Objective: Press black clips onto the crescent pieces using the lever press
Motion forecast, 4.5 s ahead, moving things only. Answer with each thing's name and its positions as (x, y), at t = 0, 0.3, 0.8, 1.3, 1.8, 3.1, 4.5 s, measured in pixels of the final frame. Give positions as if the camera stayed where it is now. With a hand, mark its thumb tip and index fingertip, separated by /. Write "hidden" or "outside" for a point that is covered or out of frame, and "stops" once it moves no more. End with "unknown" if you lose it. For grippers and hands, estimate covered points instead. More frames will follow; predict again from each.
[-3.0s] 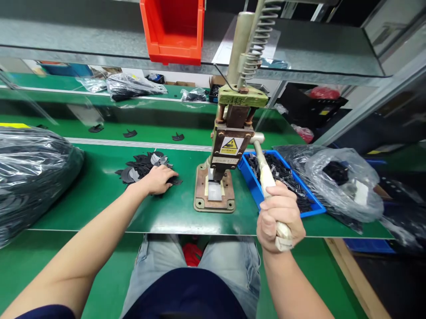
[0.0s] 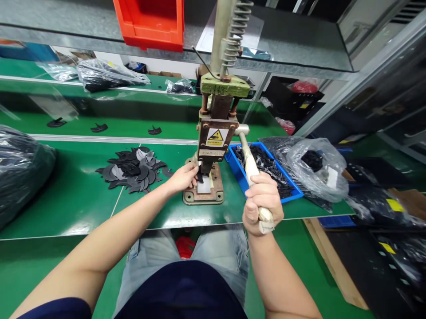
tape-wrapped press lever: (252, 170) (251, 169) (250, 170) (251, 169) (251, 170) (303, 123) (303, 123)
dark crescent piece: (199, 176) (201, 174) (201, 174) (201, 174) (201, 174) (194, 177) (202, 210)
dark crescent piece: (167, 172) (167, 172) (174, 173) (183, 167) (193, 174) (185, 176) (191, 211)
left hand: (203, 168)/(200, 172) (167, 163)/(168, 162) (171, 176)/(172, 171) (186, 173)/(176, 173) (199, 172)/(191, 171) (192, 173)/(183, 175) (204, 206)/(192, 204)
right hand: (250, 203)/(249, 204) (250, 202)/(249, 203) (248, 201)/(249, 202) (249, 201)/(249, 202) (248, 200)/(250, 203) (260, 160)/(274, 144) (203, 211)/(199, 207)

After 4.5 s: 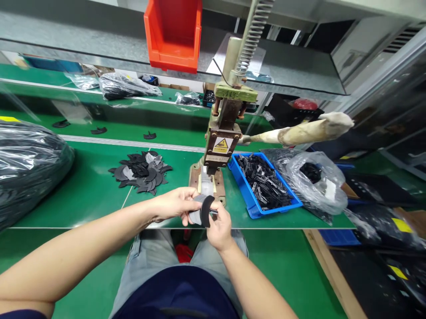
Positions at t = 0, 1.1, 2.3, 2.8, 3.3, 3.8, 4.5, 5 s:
dark crescent piece: (206, 210) (200, 209) (191, 140) stops
black clip: hidden hidden hidden hidden (279, 188) (279, 190) (228, 207) (209, 214)
left hand: (209, 205)/(197, 204) (204, 200)/(192, 205) (190, 150)/(190, 146) (188, 177)/(191, 175) (189, 179)/(189, 178) (186, 179)/(187, 180) (184, 214)/(184, 221) (140, 198)/(141, 203)
right hand: (207, 211)/(203, 208) (206, 213)/(201, 209) (234, 204)/(231, 199) (241, 209)/(237, 206) (279, 190)/(278, 186) (276, 190)/(278, 190) (227, 210)/(226, 203) (206, 215)/(203, 209)

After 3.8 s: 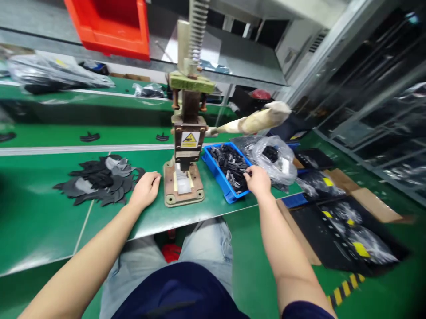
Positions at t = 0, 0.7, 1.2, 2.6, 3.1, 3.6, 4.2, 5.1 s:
tape-wrapped press lever: (249, 124) (249, 124) (249, 124) (249, 124) (249, 124) (249, 124) (249, 124) (222, 163)
black clip: (246, 173) (204, 198) (187, 209) (155, 205) (165, 215) (170, 213) (178, 173) hidden
left hand: (159, 179)/(160, 180) (160, 216)/(162, 222) (104, 212)/(107, 217) (144, 203)/(147, 199) (160, 221)/(161, 211) (159, 218)/(164, 212) (173, 177)/(178, 176) (145, 174)/(135, 169)
right hand: (244, 173)/(246, 172) (204, 201)/(202, 195) (185, 211)/(181, 205) (157, 210)/(154, 205) (171, 216)/(166, 207) (177, 214)/(174, 202) (247, 118)/(242, 123) (219, 188)/(221, 193)

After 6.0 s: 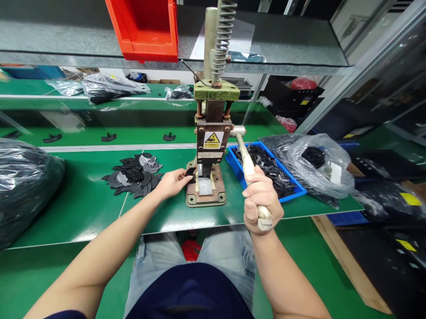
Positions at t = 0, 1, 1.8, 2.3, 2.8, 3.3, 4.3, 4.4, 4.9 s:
tape-wrapped press lever: (249, 168) (248, 167) (248, 167) (248, 167) (247, 167) (246, 168) (246, 167) (246, 167) (291, 118)
dark crescent piece: (190, 172) (199, 178) (201, 175) (201, 175) (201, 175) (201, 175) (201, 175) (201, 175) (196, 178)
dark crescent piece: hidden hidden (157, 180) (170, 201) (176, 217) (194, 175) (195, 177) (194, 176) (189, 178)
left hand: (192, 177)/(187, 179) (206, 178)/(201, 175) (163, 183)/(163, 176) (177, 213)/(177, 192) (175, 219)/(181, 213) (199, 174)/(195, 177) (201, 175)/(191, 179) (201, 175)/(192, 179) (195, 175)/(185, 183)
right hand: (247, 200)/(247, 203) (246, 199)/(247, 203) (246, 199)/(247, 202) (245, 199)/(248, 203) (246, 200)/(247, 203) (245, 200)/(247, 202) (246, 198)/(247, 203) (248, 198)/(249, 201) (253, 166)/(264, 151)

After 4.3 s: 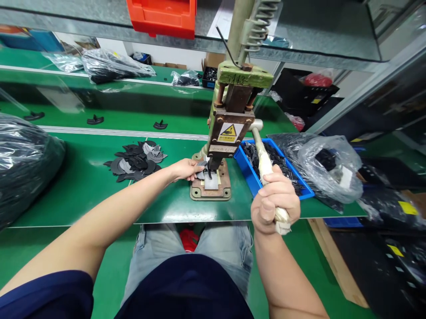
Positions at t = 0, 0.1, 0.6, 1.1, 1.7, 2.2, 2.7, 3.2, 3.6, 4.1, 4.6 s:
tape-wrapped press lever: (266, 167) (266, 166) (347, 116) stops
dark crescent piece: (210, 170) (210, 170) (205, 172) (216, 201) (215, 207) (206, 216) (181, 139) (192, 130) stops
dark crescent piece: (202, 170) (201, 170) (197, 172) (206, 194) (209, 203) (211, 196) hidden hidden hidden hidden hidden
black clip: hidden hidden hidden hidden hidden hidden hidden hidden hidden (272, 183) (287, 175)
left hand: (208, 169)/(198, 172) (208, 169)/(198, 172) (204, 169)/(192, 176) (215, 195)/(201, 202) (214, 195)/(201, 198) (212, 199)/(205, 195) (180, 143)/(179, 145) (186, 158)/(187, 156) (185, 191)/(187, 188) (189, 201)/(189, 196) (187, 199)/(188, 195)
right hand: (265, 201)/(264, 204) (268, 201)/(266, 204) (274, 166)/(288, 150) (208, 197)/(212, 198) (214, 203)/(211, 202) (213, 208)/(210, 202) (233, 216)/(229, 209) (279, 200)/(278, 191) (271, 188)/(273, 180) (268, 183)/(271, 181) (284, 175)/(284, 173)

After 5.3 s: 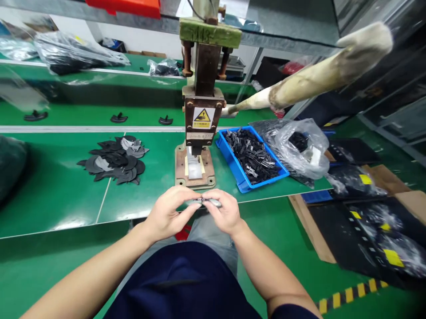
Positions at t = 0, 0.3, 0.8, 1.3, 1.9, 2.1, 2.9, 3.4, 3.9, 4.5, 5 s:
tape-wrapped press lever: (296, 87) (296, 87) (293, 89) (250, 146) (239, 147) (239, 147) (240, 147) (240, 147) (242, 149) (241, 148) (239, 146)
black clip: (202, 202) (201, 204) (187, 161) (194, 160) hidden hidden hidden hidden hidden hidden hidden
dark crescent piece: hidden hidden hidden hidden hidden (130, 153) (162, 156) (175, 154) (188, 158) (190, 156) (187, 154)
left hand: (197, 206)/(202, 197) (195, 209)/(201, 201) (182, 163)/(184, 162) (186, 163)/(192, 162) (145, 153)/(142, 145) (142, 156)/(131, 146) (162, 160)/(161, 157) (182, 163)/(170, 161) (192, 158)/(185, 157) (195, 159)/(191, 157) (155, 174)/(153, 168)
right hand: (205, 203)/(202, 197) (203, 205)/(199, 200) (292, 122)/(306, 75) (250, 162)/(251, 173) (238, 178)/(238, 183) (238, 179)/(239, 183) (237, 179)/(239, 183) (238, 180)/(239, 183) (238, 180)/(239, 183) (239, 180)/(240, 183) (235, 178)/(239, 181)

